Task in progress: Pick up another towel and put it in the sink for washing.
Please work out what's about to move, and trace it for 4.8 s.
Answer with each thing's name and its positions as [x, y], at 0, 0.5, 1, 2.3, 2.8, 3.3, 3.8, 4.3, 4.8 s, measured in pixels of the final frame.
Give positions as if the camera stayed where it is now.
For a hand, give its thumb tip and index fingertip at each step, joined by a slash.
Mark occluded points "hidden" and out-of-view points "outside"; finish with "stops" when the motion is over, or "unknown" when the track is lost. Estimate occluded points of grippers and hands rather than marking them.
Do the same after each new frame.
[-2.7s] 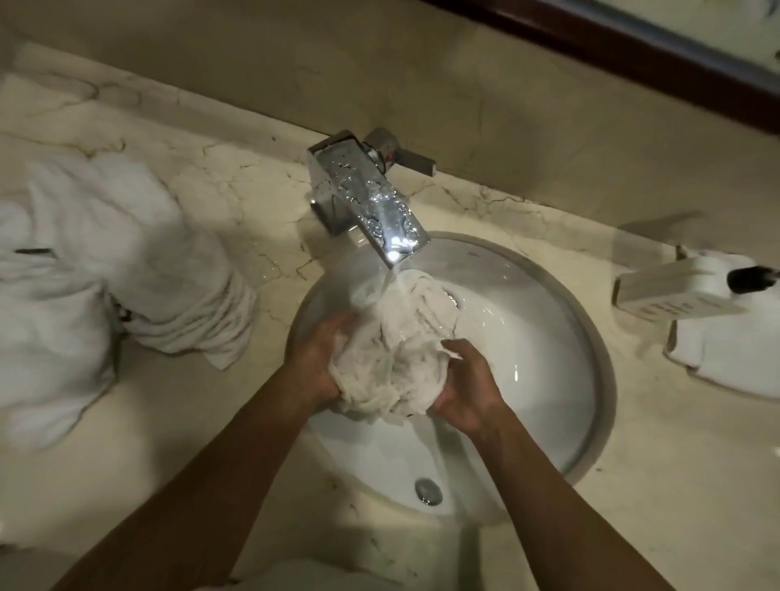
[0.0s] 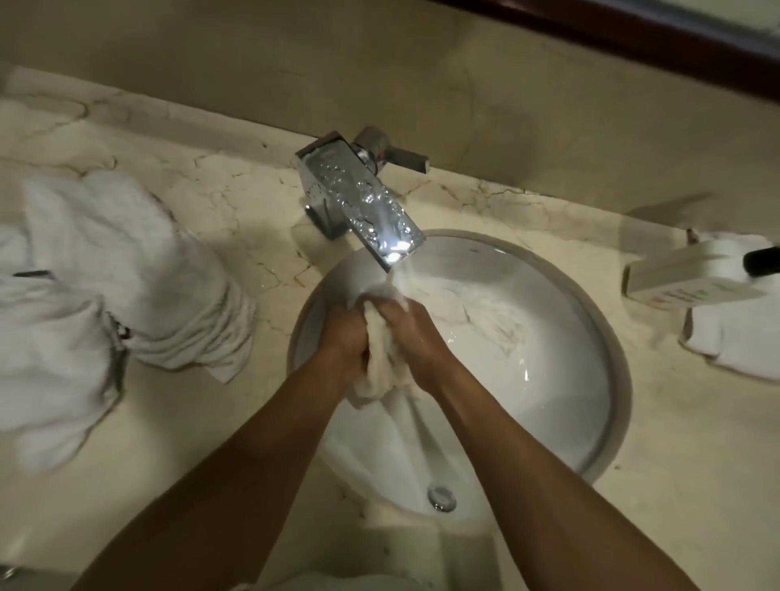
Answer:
white towel with black logo: [381, 351] [399, 356] [381, 353] [401, 367] [374, 361] [387, 353] [398, 348] [411, 358] [389, 355]
right hand: [377, 303]/[366, 310] [430, 314]/[400, 335] [381, 301]/[371, 305] [383, 296]/[375, 312] [384, 292]/[363, 302] [407, 310]/[383, 321] [420, 301]/[388, 318] [401, 274]/[393, 291] [389, 279]/[371, 296]

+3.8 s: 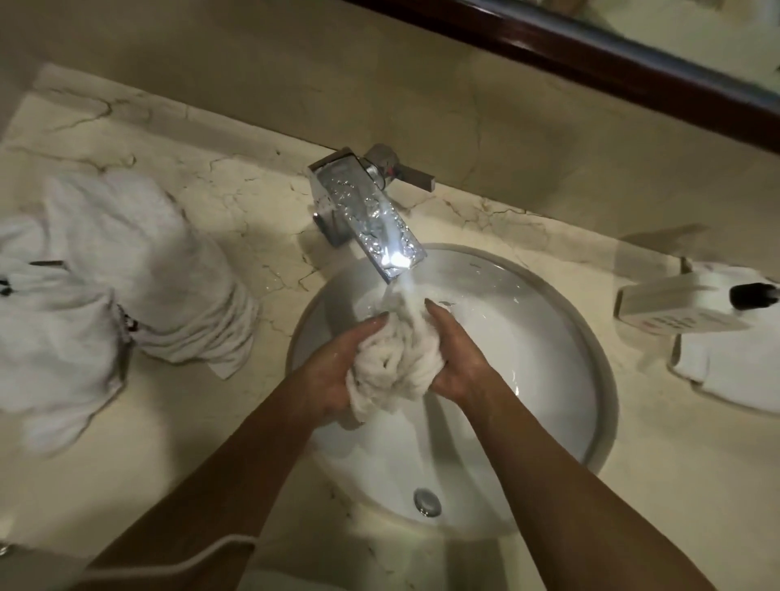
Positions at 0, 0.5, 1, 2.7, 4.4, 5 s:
left hand: [397, 317]/[398, 317] [397, 295]/[397, 307] [379, 304]/[380, 317] [384, 294]/[378, 299] [391, 283]/[391, 309] [374, 314]/[405, 329]
right hand: [418, 311]/[386, 326] [401, 284]/[392, 299] [389, 287]/[371, 303] [397, 287]/[389, 303] [391, 287]/[382, 292] [410, 322]/[379, 339]

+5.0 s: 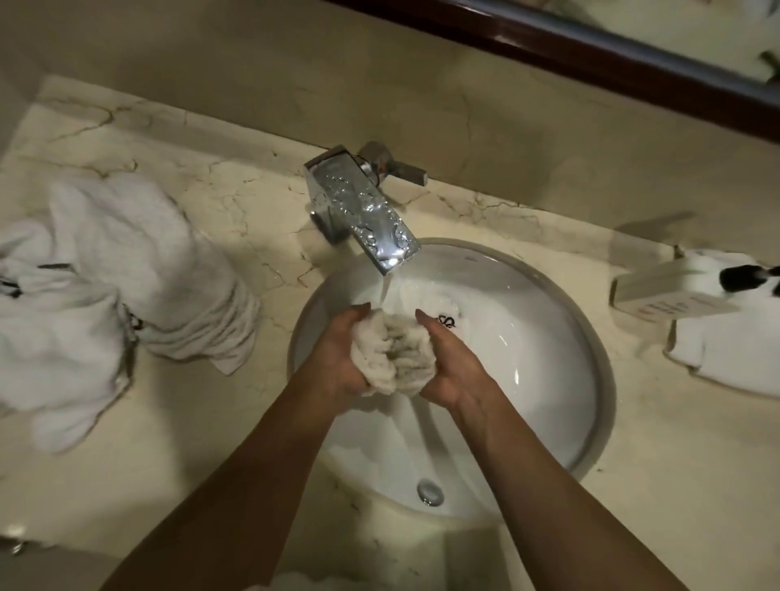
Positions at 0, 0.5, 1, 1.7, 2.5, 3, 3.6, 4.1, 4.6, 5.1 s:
white towel with black logo: [395, 351] [383, 356] [385, 354] [375, 338] [349, 368] [430, 392] [484, 374] [517, 388] [516, 375] [492, 333]
left hand: [373, 308]/[403, 321] [378, 285]/[379, 285] [388, 280]/[390, 283] [389, 327]/[390, 309] [296, 355]/[335, 336] [396, 322]/[370, 319] [478, 388]/[503, 286] [528, 360]/[524, 320] [546, 327]/[543, 279] [516, 258]/[568, 283]
right hand: [408, 315]/[378, 332] [377, 276]/[365, 295] [397, 285]/[377, 289] [369, 372]/[382, 302] [421, 324]/[417, 326] [476, 321]/[435, 334] [485, 336]/[467, 341] [534, 291]/[519, 314] [576, 229]/[531, 268] [415, 429]/[485, 308]

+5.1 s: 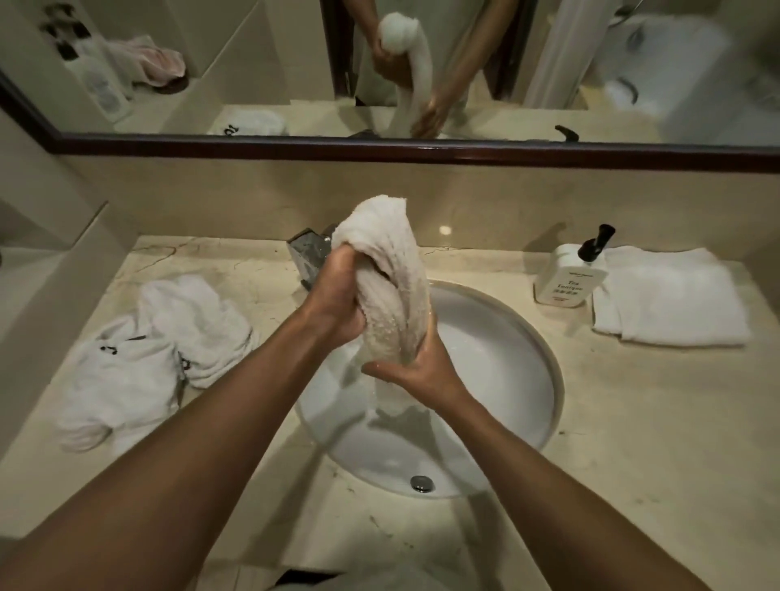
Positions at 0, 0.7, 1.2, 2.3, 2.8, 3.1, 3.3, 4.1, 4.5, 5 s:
white towel with black logo: [390, 292] [393, 359] [391, 342] [393, 355] [397, 358] [384, 373] [389, 373] [406, 365] [398, 353] [399, 359]
left hand: [379, 240]/[404, 243] [370, 369]/[333, 295] [389, 328]/[398, 312] [358, 322]/[393, 353] [400, 321]/[400, 334] [402, 334]/[394, 352] [397, 334]/[389, 346] [390, 309]/[387, 296] [382, 259]/[370, 248] [363, 254]/[364, 242]
right hand: [357, 365]/[404, 296] [377, 339]/[366, 324] [372, 286]/[388, 286] unknown

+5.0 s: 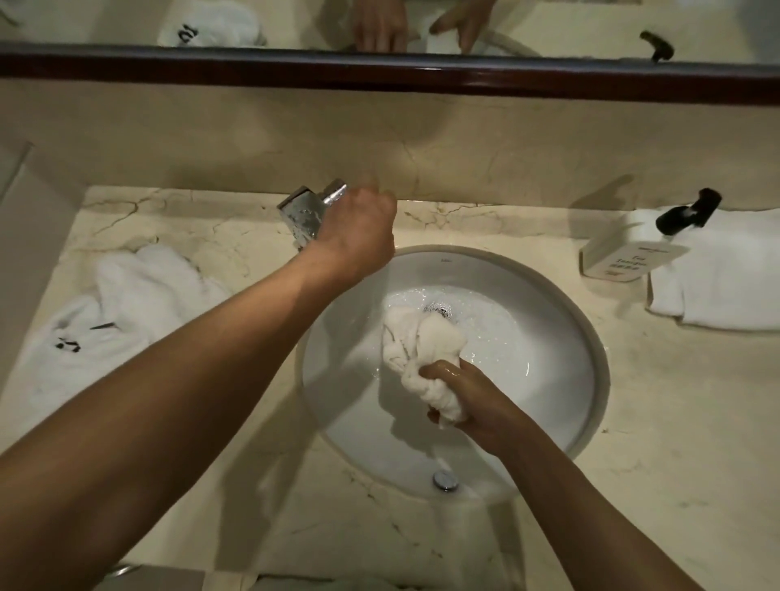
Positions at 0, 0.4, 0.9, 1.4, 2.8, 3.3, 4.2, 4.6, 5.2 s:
white towel with black logo: [424, 353] [433, 364] [415, 371] [408, 370] [407, 371] [407, 367] [405, 359] [399, 363] [384, 375]
left hand: [379, 222]/[379, 204] [394, 336]/[385, 344] [391, 318]/[420, 344] [424, 330]/[406, 327] [429, 320]/[415, 322] [405, 311]/[394, 319] [437, 307]/[423, 315] [421, 301]/[413, 321] [384, 331]/[385, 342]
right hand: [418, 372]/[407, 375] [430, 380]/[422, 390] [441, 355]/[408, 387] [387, 405]/[399, 414] [389, 416]/[397, 416] [380, 401]/[388, 406] [374, 409]/[380, 412] [374, 407]/[383, 414] [403, 306]/[415, 336]

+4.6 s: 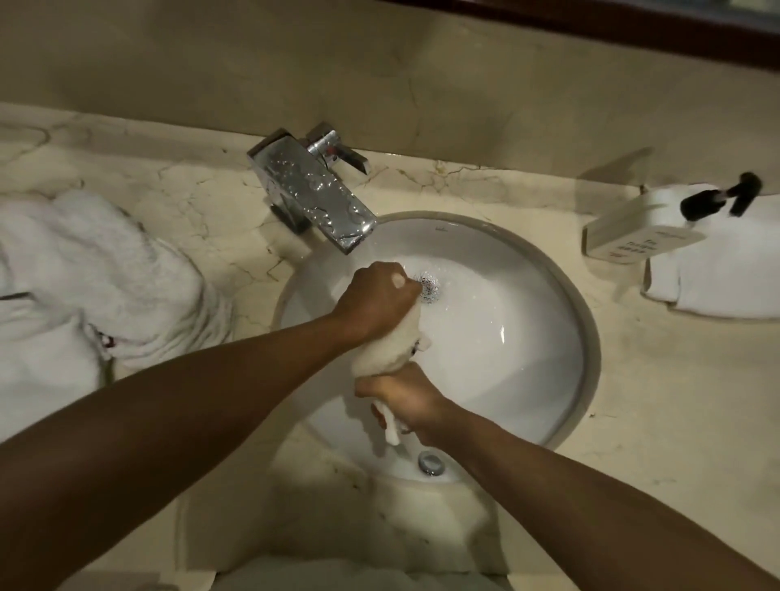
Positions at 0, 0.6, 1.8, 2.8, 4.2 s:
white towel with black logo: [390, 347] [370, 358] [362, 331] [365, 324] [373, 329]
left hand: [418, 278]/[406, 299] [373, 310]/[372, 320] [358, 273]/[360, 277] [361, 251]/[370, 274] [383, 299]/[377, 292]
right hand: [361, 394]/[372, 405] [400, 286]/[408, 318] [428, 307]/[424, 292] [352, 136]/[350, 139] [381, 291]/[381, 289]

